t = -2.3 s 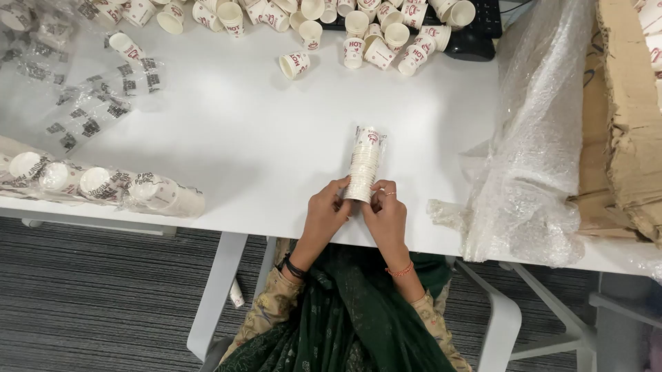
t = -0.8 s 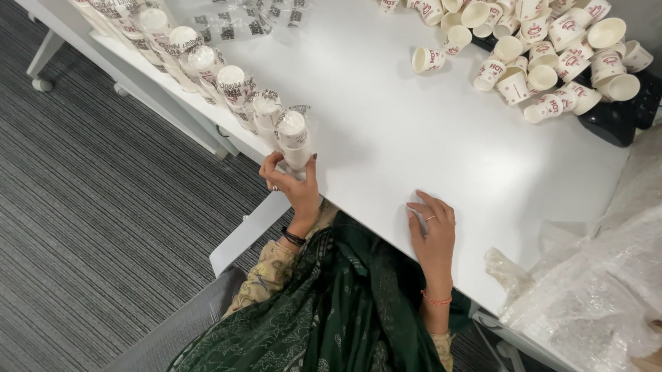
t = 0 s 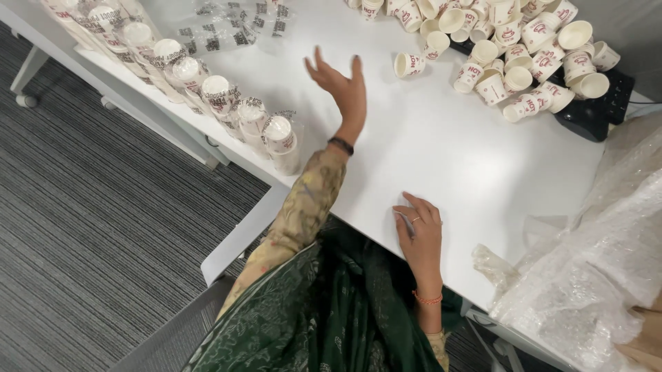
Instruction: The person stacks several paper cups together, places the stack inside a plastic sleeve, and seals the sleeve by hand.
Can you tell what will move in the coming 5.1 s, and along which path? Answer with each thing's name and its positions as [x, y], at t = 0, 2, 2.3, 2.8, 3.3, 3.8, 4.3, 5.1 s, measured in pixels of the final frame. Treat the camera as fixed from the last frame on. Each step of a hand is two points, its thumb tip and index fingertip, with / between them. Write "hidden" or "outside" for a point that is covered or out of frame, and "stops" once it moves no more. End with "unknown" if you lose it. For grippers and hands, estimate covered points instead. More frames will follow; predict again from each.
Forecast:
sleeved stack of paper cups: [281, 143] [281, 143] [281, 143] [281, 143] [281, 143] [292, 130] [298, 94] [302, 107]
sleeved stack of paper cups: [252, 120] [252, 120] [252, 120] [252, 120] [252, 120] [262, 118] [269, 81] [277, 92]
sleeved stack of paper cups: [220, 99] [220, 99] [220, 99] [220, 99] [220, 99] [234, 96] [242, 65] [248, 75]
sleeved stack of paper cups: [192, 80] [192, 80] [192, 80] [192, 80] [192, 80] [192, 80] [192, 80] [219, 98]
clear printed plastic sleeves: [230, 26] outside [347, 21] [342, 30] [350, 47] stops
left hand: [357, 58]/[315, 44] outside outside [313, 12]/[297, 20] [355, 171]/[283, 160] [317, 149]/[231, 120] [319, 117]/[244, 94] [187, 124]/[158, 109]
right hand: [399, 215]/[395, 209] [394, 244]/[392, 237] [387, 219]/[389, 210] [393, 221]/[395, 213] [403, 223]/[401, 215] [405, 221]/[403, 214] [405, 218]/[402, 212] [285, 140]/[296, 80]

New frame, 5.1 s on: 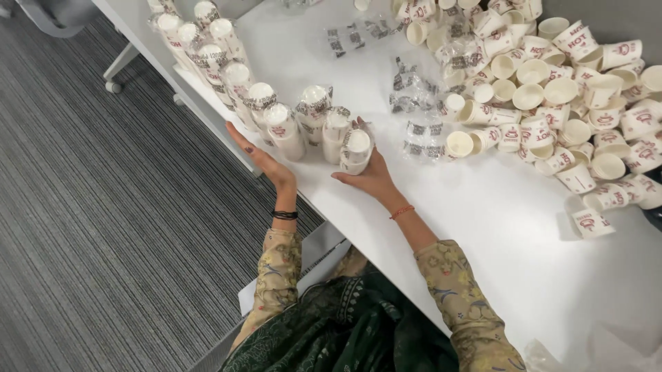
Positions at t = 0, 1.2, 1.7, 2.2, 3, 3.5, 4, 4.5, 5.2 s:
sleeved stack of paper cups: [356, 151] [269, 137] [271, 128] [346, 145] [336, 57] [249, 7] [208, 17] outside outside
sleeved stack of paper cups: [336, 132] [281, 105] [302, 102] stops
sleeved stack of paper cups: [313, 112] [255, 78] [274, 74] stops
sleeved stack of paper cups: [283, 130] [249, 109] [279, 114] stops
left hand: [248, 147]/[226, 126] [214, 113]/[196, 88] [288, 145]/[234, 138] [344, 175]/[320, 147] [339, 29]/outside outside outside [144, 54]/[125, 35] [179, 121]/[164, 110]
right hand: [332, 178]/[356, 123] [301, 90]/[296, 90] [333, 96]/[304, 82] [340, 165]/[354, 137] [371, 124]/[389, 102] [379, 131]/[394, 109] [379, 128]/[390, 109] [316, 153]/[337, 108] [306, 168]/[337, 117]

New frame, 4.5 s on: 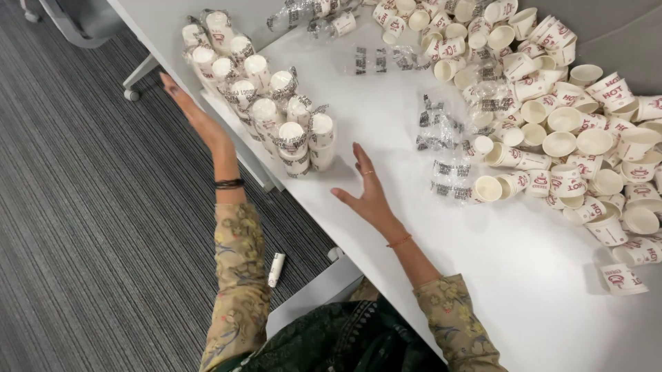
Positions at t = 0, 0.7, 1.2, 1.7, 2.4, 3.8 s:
white printed paper cup: [488, 189] [488, 189] [481, 186] [544, 248] [542, 285] [559, 284]
white printed paper cup: hidden hidden hidden [548, 243] [526, 242] [540, 259]
left hand: [178, 87]/[163, 68] [204, 148]/[191, 136] [483, 209]/[489, 188] [535, 249]/[534, 242] [514, 242]/[514, 244] [534, 276]/[552, 252]
right hand: [333, 188]/[357, 144] [322, 202]/[357, 153] [464, 268]/[467, 253] [546, 257]/[576, 244] [531, 293]/[562, 272] [585, 291]/[614, 278]

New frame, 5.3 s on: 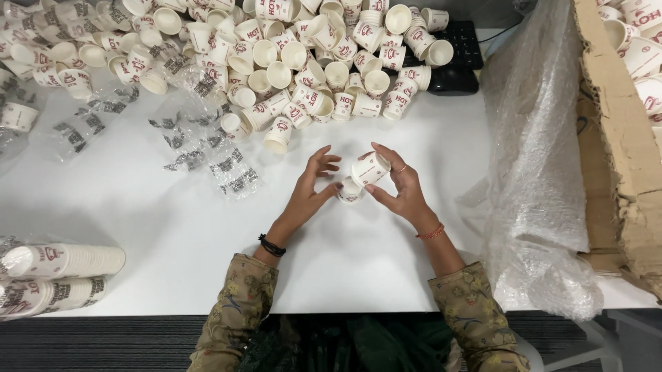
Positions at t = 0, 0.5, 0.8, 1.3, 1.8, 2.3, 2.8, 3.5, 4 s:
white printed paper cup: [369, 168] [353, 187] [353, 187] [353, 187] [353, 187] hidden hidden hidden hidden
white printed paper cup: [278, 134] [281, 134] [299, 134] [335, 159] [327, 161] [329, 154] [334, 165] [317, 157] [348, 177]
white printed paper cup: hidden hidden hidden [379, 155] [345, 153] [366, 174] [353, 183] hidden hidden
white printed paper cup: hidden hidden hidden hidden hidden hidden [346, 160] [367, 175] hidden
left hand: [342, 185]/[335, 154] [301, 150]/[268, 127] [303, 150]/[283, 130] [336, 178]/[328, 151] [327, 176]/[318, 148] [327, 176]/[317, 144] [332, 183]/[324, 154] [323, 178]/[314, 142] [345, 194]/[335, 146]
right hand: [366, 187]/[372, 147] [352, 202]/[348, 162] [368, 173]/[370, 153] [377, 171]/[391, 150] [357, 190]/[366, 161] [367, 183]/[374, 168] [355, 193]/[362, 174] [375, 185]/[380, 170] [365, 188]/[370, 161]

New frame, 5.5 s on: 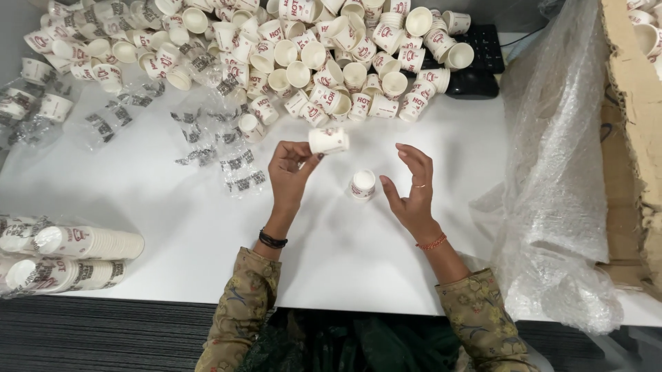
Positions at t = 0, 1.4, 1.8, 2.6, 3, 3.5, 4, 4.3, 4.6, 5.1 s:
white printed paper cup: [327, 141] [345, 166] [345, 166] [354, 169] [357, 178] [357, 178] [357, 178] [357, 178] hidden hidden
white printed paper cup: [335, 139] [358, 169] [401, 184] [358, 180] hidden hidden hidden hidden hidden hidden
white printed paper cup: [250, 126] [250, 126] [250, 126] [250, 126] [250, 126] [250, 126] [249, 126] [241, 122] [356, 178] [361, 179]
left hand: [315, 154]/[305, 153] [341, 180]/[329, 158] [351, 185]/[346, 153] [353, 184]/[346, 154] [356, 184]/[342, 143] [268, 143]/[236, 113] [264, 137]/[240, 115] [263, 131]/[234, 120] [363, 187]/[348, 160] [314, 138]/[284, 107]
right hand: [382, 174]/[401, 149] [354, 204]/[386, 159] [374, 196]/[409, 166] [362, 185]/[391, 153] [391, 182]/[438, 160] [393, 183]/[440, 163] [390, 186]/[415, 158] [391, 187]/[412, 158] [392, 185]/[411, 158] [397, 183]/[425, 156]

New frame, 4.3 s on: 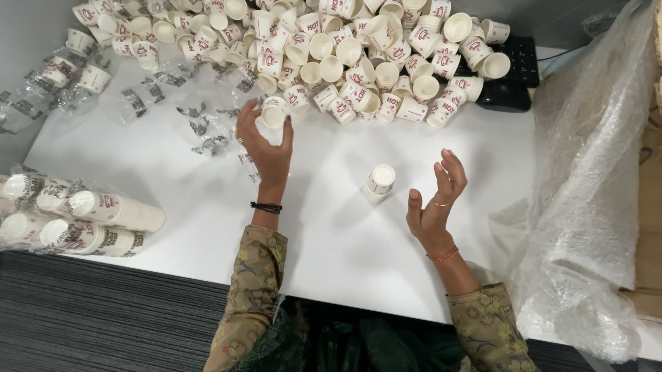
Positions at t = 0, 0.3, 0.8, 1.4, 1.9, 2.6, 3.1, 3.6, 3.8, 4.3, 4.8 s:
white printed paper cup: [273, 113] [381, 177] [384, 179] [384, 179] [384, 179] hidden hidden hidden hidden hidden hidden
white printed paper cup: [298, 98] [298, 98] [298, 98] [311, 111] [346, 138] [394, 178] [382, 181] [382, 181] [382, 181] hidden hidden
white printed paper cup: hidden hidden hidden [341, 109] [341, 109] [341, 109] [341, 109] [343, 120] [372, 152] [394, 200] [396, 181]
left hand: [290, 125]/[264, 111] [385, 189]/[373, 160] [339, 136]/[314, 103] [310, 123]/[306, 104] [327, 144]/[311, 106] [333, 146]/[337, 139] [352, 146]/[343, 123] [338, 142]/[341, 136] [351, 171]/[357, 168] [356, 177]/[363, 163] [332, 138]/[329, 110]
right hand: [413, 190]/[438, 163] [414, 189]/[437, 163] [419, 187]/[451, 162] [417, 185]/[442, 158] [402, 201]/[438, 174] [384, 194]/[397, 175] [390, 199]/[410, 161] [388, 200]/[411, 169] [380, 207]/[389, 189] [386, 203]/[403, 203] [389, 195]/[406, 183]

